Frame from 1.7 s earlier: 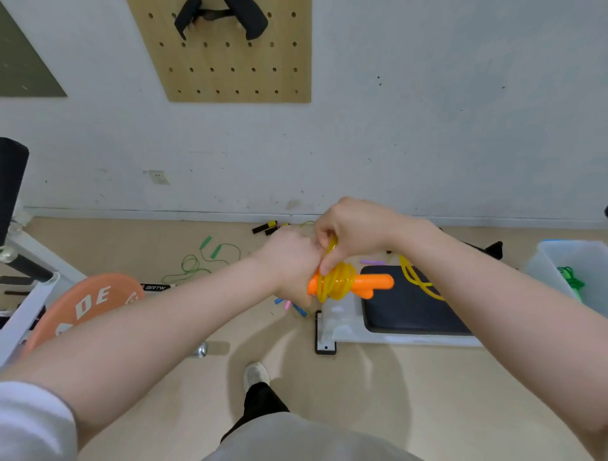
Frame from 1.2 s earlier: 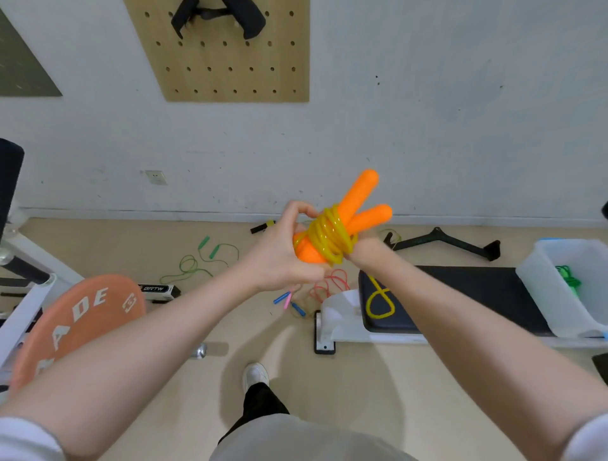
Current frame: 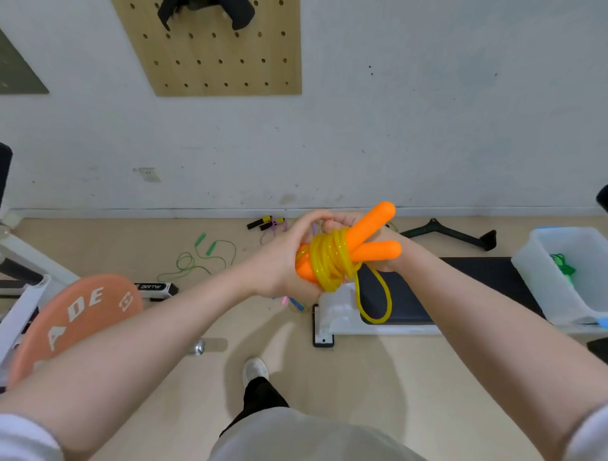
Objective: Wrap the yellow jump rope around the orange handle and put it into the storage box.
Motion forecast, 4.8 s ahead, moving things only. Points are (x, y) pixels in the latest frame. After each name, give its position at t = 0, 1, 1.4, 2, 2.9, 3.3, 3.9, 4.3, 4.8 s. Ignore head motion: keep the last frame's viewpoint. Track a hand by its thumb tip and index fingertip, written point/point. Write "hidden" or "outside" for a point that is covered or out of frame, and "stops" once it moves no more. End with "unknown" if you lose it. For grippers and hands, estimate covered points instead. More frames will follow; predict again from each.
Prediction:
yellow jump rope with orange handles: (334, 257) (323, 234) (320, 248) (301, 206) (285, 217) (289, 236) (288, 244) (289, 249) (288, 250)
left hand: (319, 291)/(338, 220) (332, 263)/(317, 216) (308, 282)/(296, 219) (332, 230)/(299, 189) (303, 237)/(290, 197) (301, 225)/(298, 218) (294, 220)/(293, 212) (298, 230)/(290, 216) (295, 254)/(291, 222)
right hand: (326, 248)/(325, 247) (311, 225)/(320, 246) (308, 237)/(322, 266) (327, 193)/(303, 224) (295, 218)/(308, 214) (309, 223)/(295, 215) (294, 230)/(292, 228) (293, 232)/(298, 212) (299, 231)/(308, 230)

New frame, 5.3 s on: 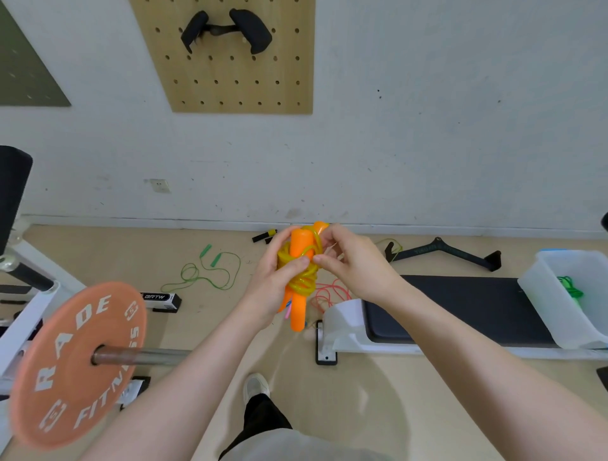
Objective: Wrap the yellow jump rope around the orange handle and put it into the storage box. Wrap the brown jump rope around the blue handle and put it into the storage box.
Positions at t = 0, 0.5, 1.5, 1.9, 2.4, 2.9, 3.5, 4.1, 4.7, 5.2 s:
yellow jump rope with orange handles: (300, 270) (302, 260) (325, 273) (312, 242) (314, 239) (322, 208) (407, 192) (586, 244) (567, 286) (578, 295)
left hand: (309, 262)/(306, 231) (296, 232)/(307, 236) (340, 300)/(343, 251) (330, 251)/(307, 202) (322, 224)/(314, 222) (338, 199)/(306, 190) (397, 181)/(406, 186) (558, 227)/(546, 234) (545, 268)/(537, 269) (444, 256)/(444, 256)
right hand: (311, 255)/(316, 246) (312, 245)/(310, 237) (333, 219)/(337, 218) (337, 216)/(332, 210) (333, 236)/(323, 230) (318, 225)/(322, 211) (395, 197)/(407, 197) (575, 248)/(581, 253) (573, 298)/(581, 283) (480, 242)/(468, 243)

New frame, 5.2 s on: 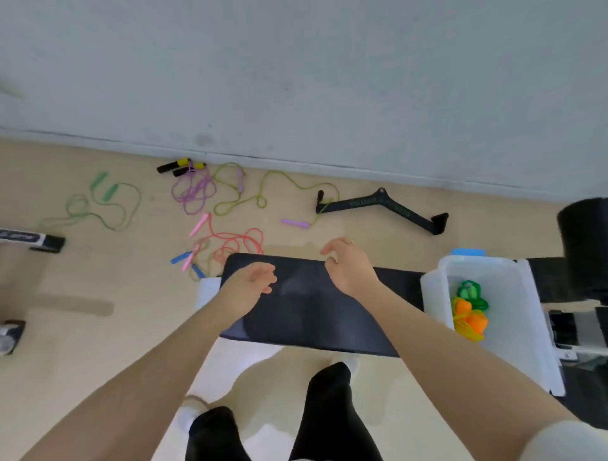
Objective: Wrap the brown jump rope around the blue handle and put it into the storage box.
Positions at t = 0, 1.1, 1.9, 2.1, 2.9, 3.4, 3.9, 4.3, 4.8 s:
brown jump rope with blue handles: (192, 263) (192, 263) (194, 261) (173, 248) outside outside outside outside outside
left hand: (268, 276)/(276, 272) (80, 232)/(89, 230) (187, 256)/(187, 256) (155, 242)/(159, 243) outside outside outside outside outside
right hand: (332, 256)/(323, 252) (144, 232)/(147, 234) (188, 259)/(187, 260) (191, 249)/(187, 249) outside outside outside outside outside

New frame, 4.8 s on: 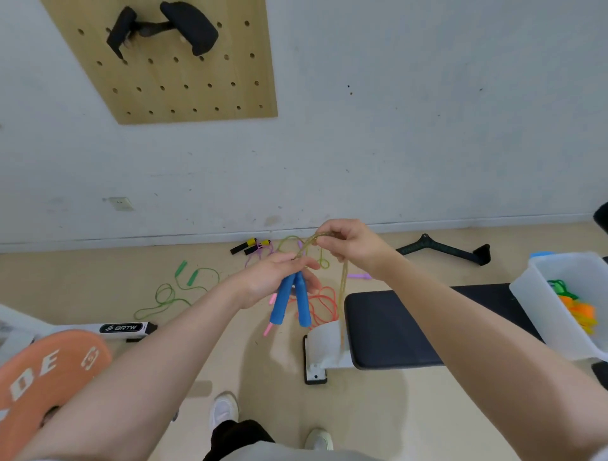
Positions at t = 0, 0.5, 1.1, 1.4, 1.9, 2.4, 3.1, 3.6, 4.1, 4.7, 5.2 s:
brown jump rope with blue handles: (294, 288) (284, 282) (266, 264) (275, 240) (295, 263) (307, 281) (277, 254) (292, 283) (273, 253) (290, 275) (288, 247)
left hand: (307, 258)/(319, 268) (290, 255)/(296, 260) (259, 230)/(266, 231) (247, 222)/(259, 214) (288, 271)/(287, 255) (295, 291)/(289, 288) (262, 258)/(259, 251) (288, 281)/(285, 266) (264, 264)/(257, 246) (273, 267)/(277, 241) (283, 260)/(274, 226)
right hand: (318, 239)/(315, 246) (312, 242)/(314, 259) (283, 258)/(287, 278) (260, 271)/(284, 261) (318, 263)/(315, 259) (326, 282)/(318, 275) (282, 274)/(287, 297) (282, 259)/(285, 257) (278, 265)/(284, 284) (277, 247)/(280, 254) (289, 260)/(288, 277)

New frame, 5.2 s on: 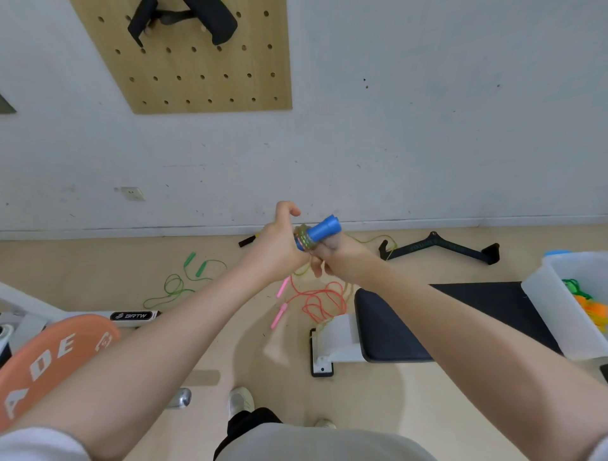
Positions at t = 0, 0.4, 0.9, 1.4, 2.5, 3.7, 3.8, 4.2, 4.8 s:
brown jump rope with blue handles: (311, 235) (289, 252) (318, 236) (297, 239) (303, 267) (303, 263) (308, 274) (318, 238) (305, 281)
left hand: (308, 247)/(298, 213) (272, 254)/(279, 223) (324, 247)/(321, 214) (273, 245)/(273, 224) (291, 267)/(294, 244) (304, 287)/(298, 252) (313, 302)/(309, 261) (338, 262)/(333, 203) (313, 304)/(305, 280)
right hand: (313, 247)/(312, 263) (296, 263)/(306, 274) (321, 231)/(328, 247) (306, 260)/(309, 261) (309, 256)/(328, 265) (314, 263)/(322, 267) (311, 252)/(325, 252) (319, 237)/(323, 233) (308, 273)/(321, 269)

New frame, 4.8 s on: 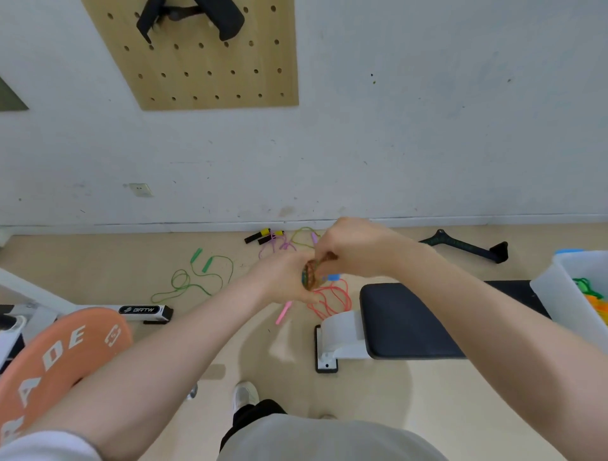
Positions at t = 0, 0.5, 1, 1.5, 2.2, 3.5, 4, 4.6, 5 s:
brown jump rope with blue handles: (311, 276) (331, 233) (312, 227) (321, 214) (312, 220) (335, 259) (336, 270) (318, 253) (318, 239)
left hand: (318, 299)/(310, 275) (352, 251)/(328, 207) (315, 211)/(323, 240) (313, 199)/(332, 213) (298, 203)/(321, 222) (345, 272)/(363, 249) (341, 275)/(343, 276) (331, 248)/(330, 242) (335, 242)/(337, 222)
right hand: (313, 267)/(326, 264) (332, 232)/(336, 232) (306, 231)/(321, 258) (320, 212)/(328, 198) (339, 237)/(339, 250) (352, 262)/(357, 267) (348, 257)/(361, 258) (333, 239)/(317, 234) (328, 227)/(323, 228)

